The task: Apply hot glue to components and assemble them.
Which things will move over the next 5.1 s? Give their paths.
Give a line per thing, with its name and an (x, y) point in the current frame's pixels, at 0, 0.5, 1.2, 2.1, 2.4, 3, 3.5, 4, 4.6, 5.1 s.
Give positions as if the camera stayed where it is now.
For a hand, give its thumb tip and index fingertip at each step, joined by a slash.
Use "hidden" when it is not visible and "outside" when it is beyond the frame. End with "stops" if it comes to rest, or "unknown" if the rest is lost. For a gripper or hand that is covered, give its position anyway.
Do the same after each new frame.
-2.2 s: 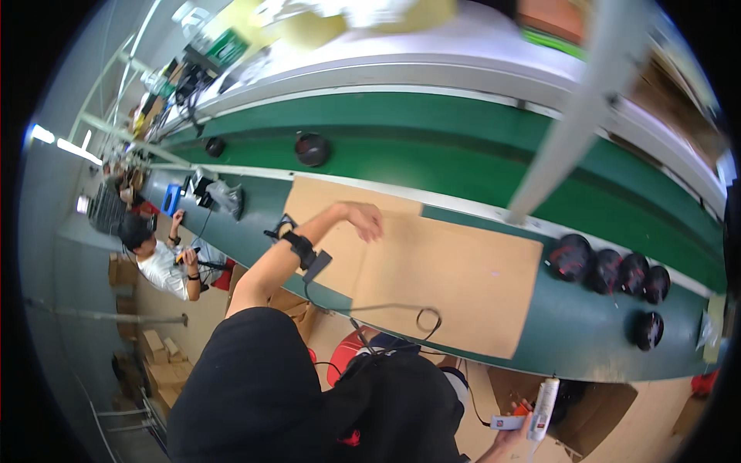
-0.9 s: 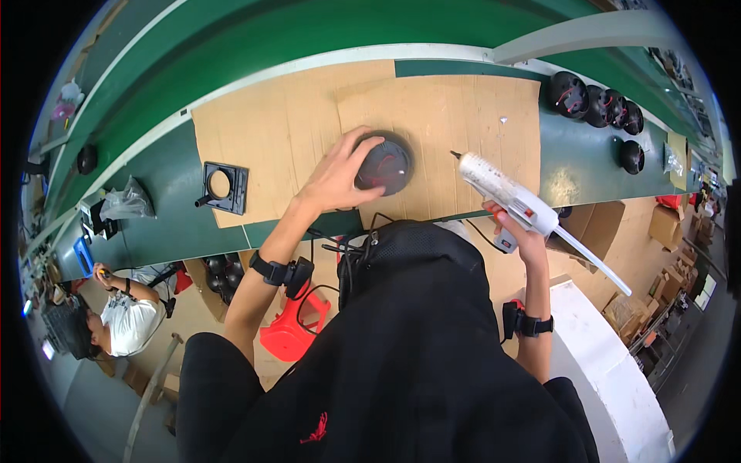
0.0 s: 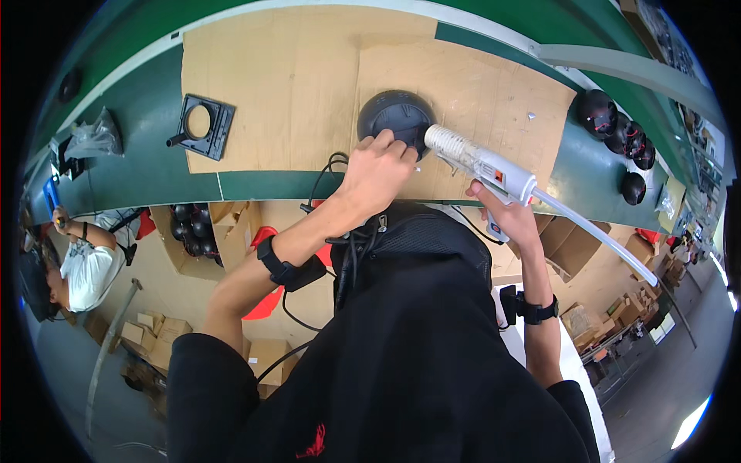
round black housing with red wires: (396, 125) (383, 126) (379, 123) (370, 123) (366, 123) (364, 122) (375, 125) stops
left hand: (406, 168)/(406, 157) (405, 168)/(402, 160) (406, 168)/(403, 160) (408, 168)/(403, 162) (408, 170)/(407, 162) (408, 171)/(408, 162) (397, 111)/(397, 104) (417, 103)/(415, 98) (415, 101)/(413, 96) (405, 110)/(404, 105)

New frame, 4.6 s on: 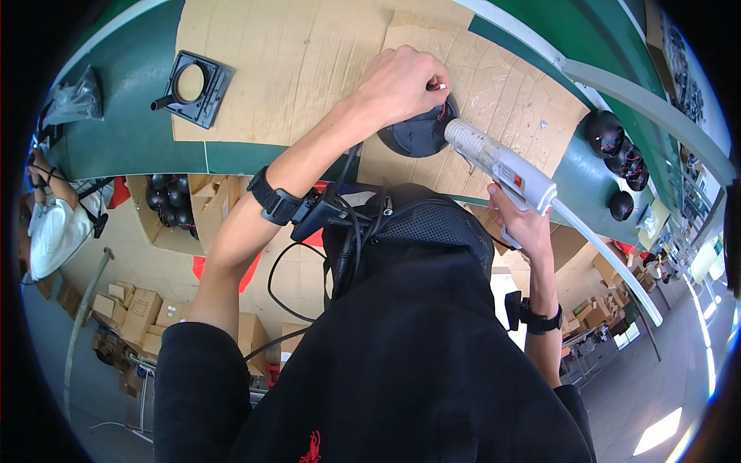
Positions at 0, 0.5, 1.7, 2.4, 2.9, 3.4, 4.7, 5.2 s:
white hot glue gun: (504, 168) (506, 174) (500, 191) (478, 159) stops
left hand: (441, 91)/(439, 85) (430, 99)/(429, 93) (384, 129)/(378, 124) (402, 175)/(405, 164) (403, 176)/(404, 164) (403, 175)/(404, 162) (415, 98)/(414, 92) (417, 97)/(420, 91)
right hand: (490, 188)/(495, 183) (491, 191)/(492, 184) (484, 207)/(480, 194) (466, 180)/(467, 175) (465, 179)/(468, 178) (465, 179)/(469, 179) (463, 185)/(466, 175) (460, 183)/(465, 172)

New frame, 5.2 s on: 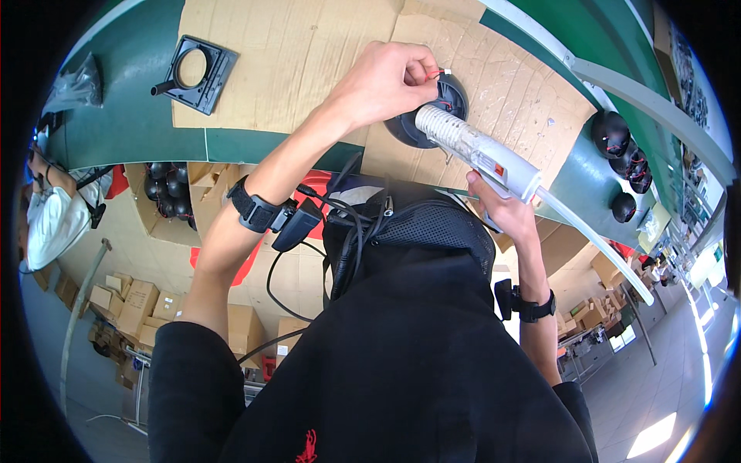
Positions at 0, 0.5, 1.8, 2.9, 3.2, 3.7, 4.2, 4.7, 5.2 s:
white hot glue gun: (482, 154) (485, 159) (518, 191) (524, 238) (512, 245) (515, 256) (532, 244) (545, 246) (540, 211)
round black housing with red wires: (426, 109) (426, 108) (426, 106) (597, 190) (606, 209) (613, 199) stops
left hand: (426, 88)/(430, 82) (424, 90)/(423, 82) (386, 143)/(405, 68) (551, 184)/(595, 138) (582, 205)/(611, 179) (582, 207)/(591, 193) outside unknown
right hand: (467, 177)/(472, 167) (473, 181)/(476, 172) (498, 207)/(498, 183) (518, 236)/(517, 226) (507, 245)/(505, 236) (508, 259)/(505, 249) (522, 250)/(519, 242) (529, 250)/(531, 240) (527, 223)/(525, 207)

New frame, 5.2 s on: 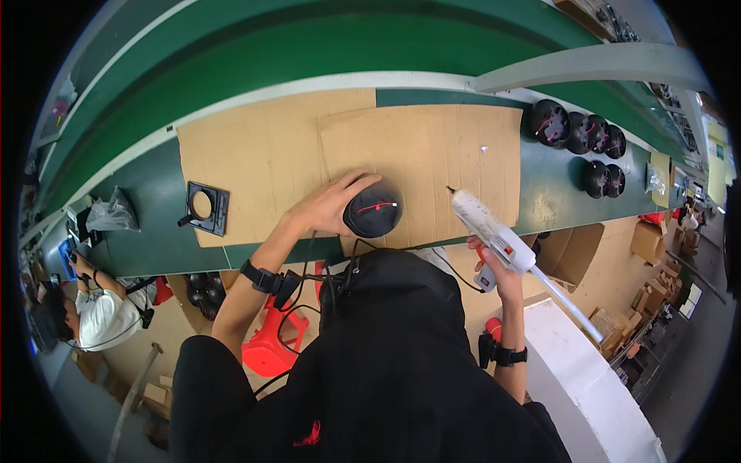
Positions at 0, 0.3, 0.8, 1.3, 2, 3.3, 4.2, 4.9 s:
white hot glue gun: (493, 234) (458, 236) (467, 232) (448, 222) (448, 216) hidden (446, 220) (449, 221)
left hand: (354, 233)/(376, 170) (365, 230)/(369, 181) (380, 217)/(382, 207) (387, 234)/(389, 223) (389, 234)/(389, 224) (382, 196)/(381, 188) (401, 176)/(401, 166) (377, 192)/(379, 182)
right hand: (483, 250)/(479, 236) (451, 252)/(451, 243) (457, 248)/(458, 237) (440, 237)/(443, 232) (441, 232)/(447, 228) unknown

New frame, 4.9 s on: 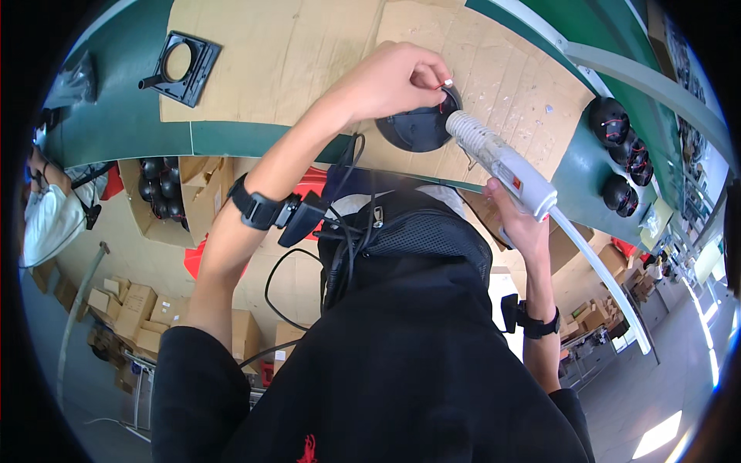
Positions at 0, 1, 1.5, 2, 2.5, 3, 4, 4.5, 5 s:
white hot glue gun: (505, 166) (499, 175) (499, 185) (497, 173) (493, 154) (490, 154) (489, 153) (488, 156) (484, 158)
left hand: (441, 96)/(445, 85) (432, 110)/(432, 98) (409, 116)/(404, 102) (401, 152)/(408, 138) (388, 153)/(396, 136) (400, 175)/(413, 153) (399, 175)/(410, 155) (412, 108)/(410, 98) (423, 93)/(422, 83)
right hand: (489, 183)/(494, 174) (488, 190)/(484, 178) (485, 203)/(481, 189) (483, 189)/(480, 181) (480, 172)/(480, 168) (480, 174)/(482, 166) (479, 171)/(484, 164) (476, 177)/(481, 163) (473, 176)/(479, 172)

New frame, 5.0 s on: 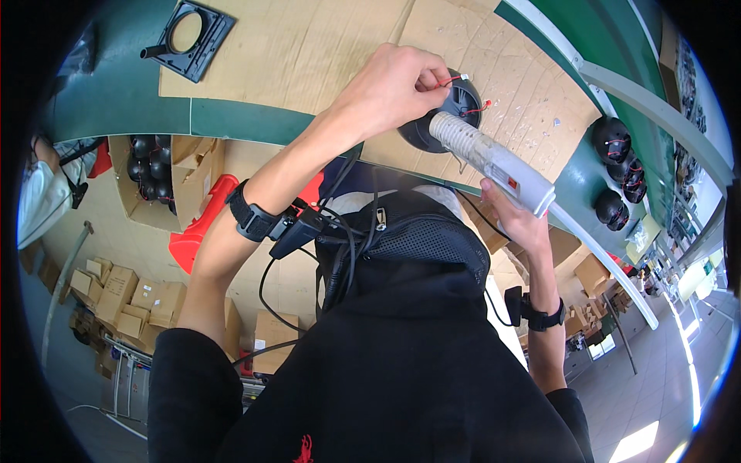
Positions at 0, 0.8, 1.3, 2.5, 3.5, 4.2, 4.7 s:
white hot glue gun: (494, 164) (500, 174) (505, 176) (527, 235) (519, 240) (546, 184) (531, 117)
round black housing with red wires: (440, 111) (439, 111) (442, 109) (538, 130) (602, 210) stops
left hand: (444, 94)/(443, 84) (434, 90)/(430, 83) (412, 112)/(421, 85) (462, 133)/(507, 56) (503, 131)/(508, 112) (360, 80)/(346, 28) (355, 56)/(333, 31)
right hand: (482, 181)/(487, 177) (485, 189)/(486, 176) (490, 192)/(487, 179) (519, 234)/(516, 227) (512, 247)/(511, 232) (542, 197)/(534, 179) (531, 131)/(520, 127)

